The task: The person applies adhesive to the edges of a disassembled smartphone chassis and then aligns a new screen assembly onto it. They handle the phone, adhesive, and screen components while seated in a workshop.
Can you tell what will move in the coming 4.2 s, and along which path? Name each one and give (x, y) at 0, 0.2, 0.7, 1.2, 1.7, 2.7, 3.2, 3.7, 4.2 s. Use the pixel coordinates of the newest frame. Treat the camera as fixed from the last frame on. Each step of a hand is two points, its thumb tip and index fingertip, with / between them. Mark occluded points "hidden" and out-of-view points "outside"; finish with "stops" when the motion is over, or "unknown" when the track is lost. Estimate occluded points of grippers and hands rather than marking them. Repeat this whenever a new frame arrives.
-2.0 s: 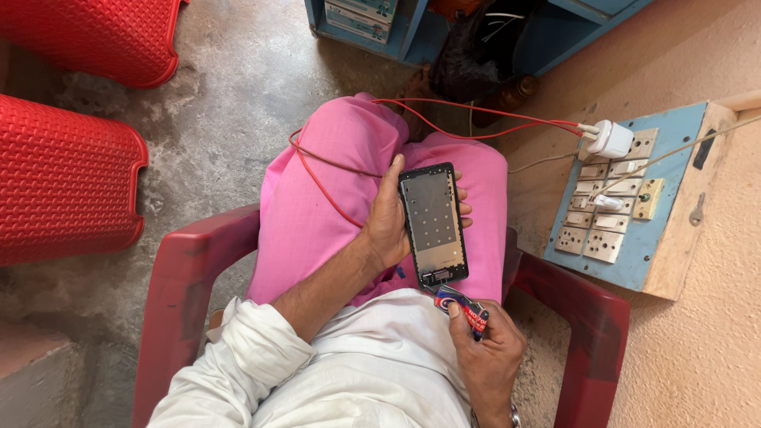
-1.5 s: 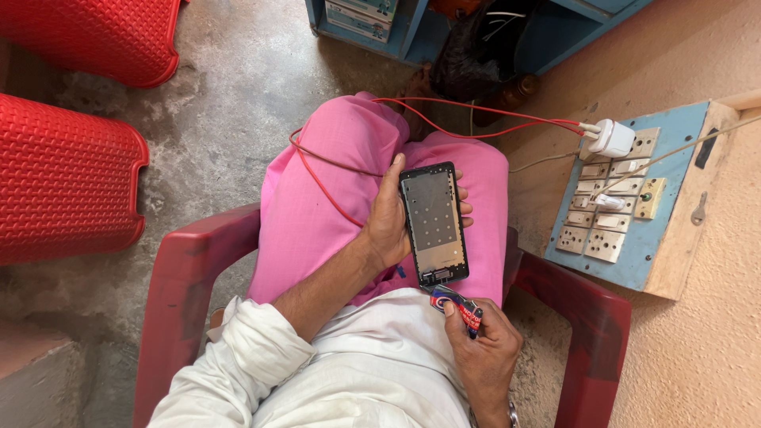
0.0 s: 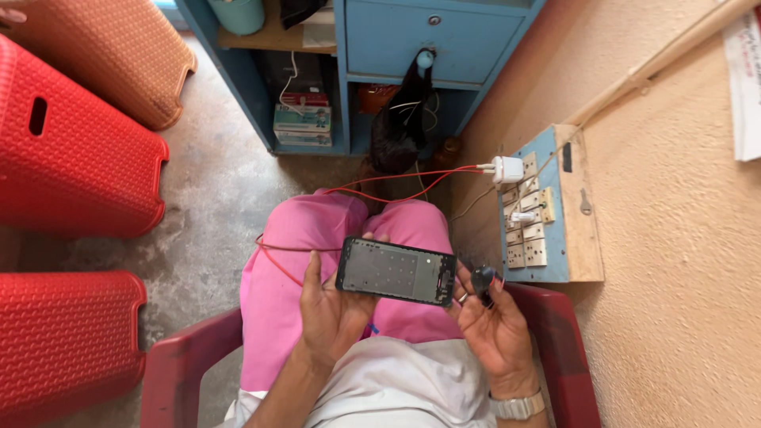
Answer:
black smartphone chassis: (396, 271) (408, 281) (425, 320) (415, 304) (410, 297) stops
red and blue adhesive tube: (483, 283) (502, 273) (486, 261) (472, 260) (418, 269) (417, 272) (418, 269) (425, 266) (435, 265)
left hand: (314, 253)/(370, 238) (307, 267)/(381, 269) (363, 269)/(432, 297) (385, 260)/(444, 280) (381, 262)/(430, 273) (381, 263)/(425, 272) (378, 262)/(423, 271) stops
right hand: (497, 282)/(483, 275) (515, 269)/(499, 265) (501, 254)/(479, 252) (469, 260)/(466, 261) (410, 269)/(419, 266) (407, 270)/(416, 268) (410, 268)/(421, 265) (417, 265)/(427, 266) (429, 263)/(438, 264)

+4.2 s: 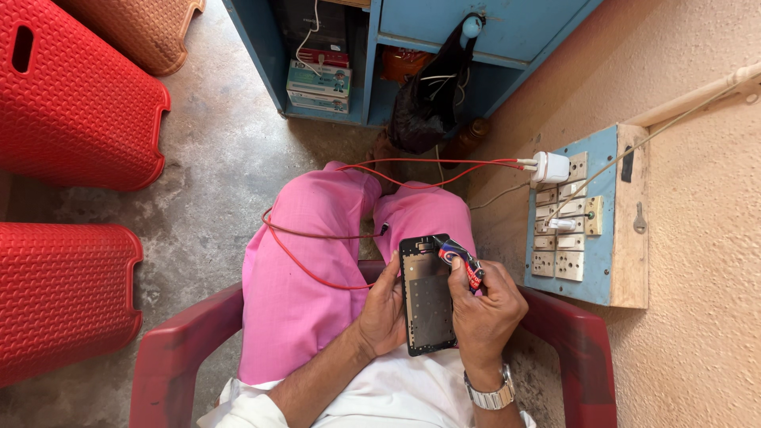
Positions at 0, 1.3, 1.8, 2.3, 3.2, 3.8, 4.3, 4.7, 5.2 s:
black smartphone chassis: (428, 295) (427, 291) (410, 299) (387, 286) (382, 280) stops
red and blue adhesive tube: (461, 263) (518, 266) (543, 266) (537, 271) (394, 209) (346, 162) (331, 159) (328, 152) (338, 168)
left hand: (396, 254)/(445, 261) (385, 244)/(451, 261) (418, 287)/(433, 268) (392, 289)/(413, 271) (394, 225)/(407, 192) (361, 184)/(352, 141) (348, 179)/(337, 137) (344, 172)/(330, 125) (356, 188)/(345, 138)
right hand: (455, 260)/(464, 261) (516, 267)/(513, 263) (549, 278)/(553, 259) (540, 286)/(543, 270) (411, 227)/(383, 213) outside outside outside/(356, 2) (385, 146)/(374, 139)

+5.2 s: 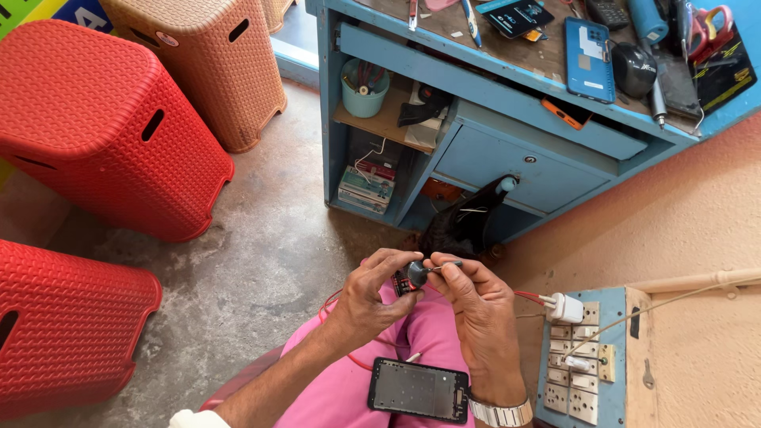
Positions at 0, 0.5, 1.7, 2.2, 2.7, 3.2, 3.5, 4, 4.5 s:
red and blue adhesive tube: (409, 277) (411, 277) (412, 277) (406, 276) (407, 270) (460, 63) outside (456, 0) (456, 0)
small black adhesive cap: (452, 264) (451, 266) (453, 265) (433, 272) (429, 255) hidden hidden hidden hidden
orange-backed screen assembly: (517, 14) (517, 14) (517, 14) (517, 14) (517, 14) (517, 14) (517, 14) (512, 4) outside
left hand: (419, 296)/(421, 255) (418, 295)/(422, 254) (417, 296)/(424, 254) (412, 291)/(418, 250) (411, 288)/(404, 243) (409, 276)/(402, 232) (414, 300)/(422, 265) (408, 311)/(425, 287) (411, 311)/(424, 288)
right hand: (452, 268)/(443, 259) (452, 269)/(444, 259) (454, 269)/(445, 260) (439, 273)/(440, 263) (408, 290)/(406, 269) (463, 55)/(474, 49) (450, 2)/outside (517, 36)/outside (535, 1)/outside

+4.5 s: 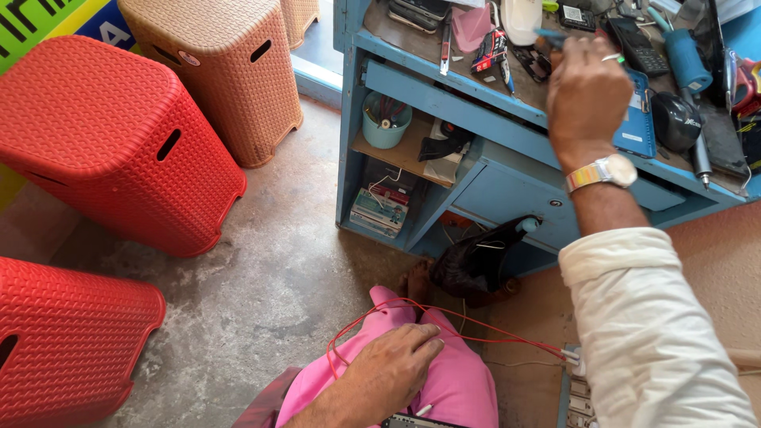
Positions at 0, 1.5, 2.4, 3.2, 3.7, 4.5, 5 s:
orange-backed screen assembly: (561, 39) outside outside outside outside outside outside
left hand: (425, 368)/(440, 344) outside outside outside outside outside outside
right hand: (575, 57)/(572, 49) outside outside outside outside outside outside

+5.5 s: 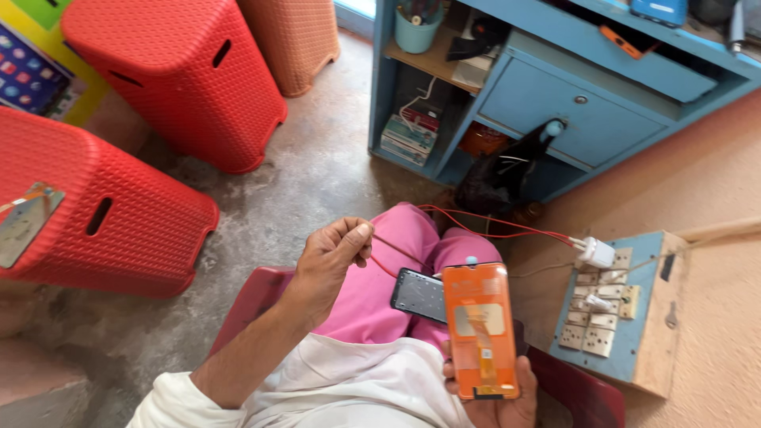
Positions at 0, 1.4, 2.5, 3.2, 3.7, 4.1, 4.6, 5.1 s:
black smartphone chassis: (423, 296) (423, 296) (450, 298) (463, 285) (441, 290) (439, 283) stops
orange-backed screen assembly: (480, 331) (528, 331) (542, 337) (541, 340) (551, 340) (537, 340) (525, 339) (522, 338)
left hand: (365, 227)/(372, 238) (362, 304)/(362, 235) (416, 321)/(412, 230) (438, 284)/(450, 242) (401, 241)/(452, 240) (405, 237)/(458, 246) (408, 240)/(457, 244) (407, 240)/(456, 240)
right hand: (530, 359)/(472, 325) (573, 369)/(519, 325) (584, 376)/(529, 330) (584, 379)/(530, 334) (578, 390)/(538, 332) (555, 389)/(524, 330) (540, 390)/(516, 333) (534, 390)/(510, 334)

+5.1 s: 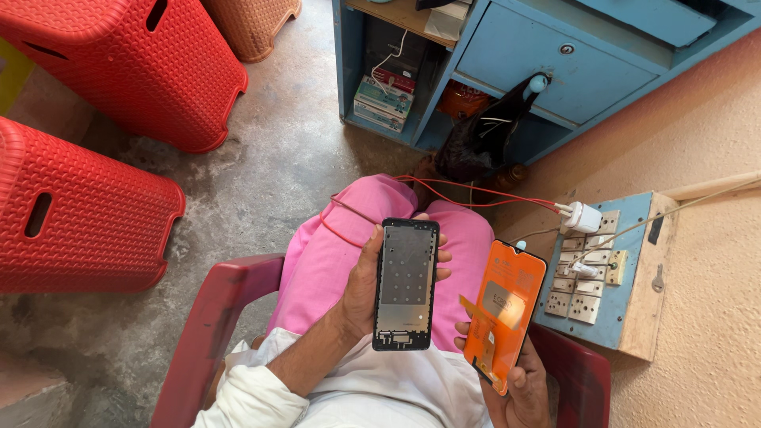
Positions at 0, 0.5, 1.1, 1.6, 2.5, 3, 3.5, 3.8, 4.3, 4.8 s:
black smartphone chassis: (405, 284) (408, 287) (407, 287) (408, 289) (396, 273) (396, 274) (397, 273) (379, 266) (377, 264) (376, 253)
orange-backed screen assembly: (504, 315) (516, 323) (511, 320) (510, 321) (523, 322) (525, 323) (512, 320) (459, 326) (419, 343) (404, 330)
left hand: (376, 225)/(430, 219) (380, 228)/(431, 220) (378, 227)/(431, 221) (379, 228)/(433, 220) (437, 312)/(428, 246) (438, 316)/(437, 260) (408, 269)/(412, 231) (343, 210)/(408, 213) (339, 204)/(410, 211) (353, 196)/(411, 213)
right hand: (519, 369)/(492, 310) (554, 369)/(497, 309) (552, 366)/(493, 308) (549, 365)/(493, 309) (562, 369)/(508, 309) (563, 371)/(507, 309) (550, 362)/(497, 310) (498, 340)/(457, 329) (456, 324)/(424, 344) (436, 313)/(443, 313)

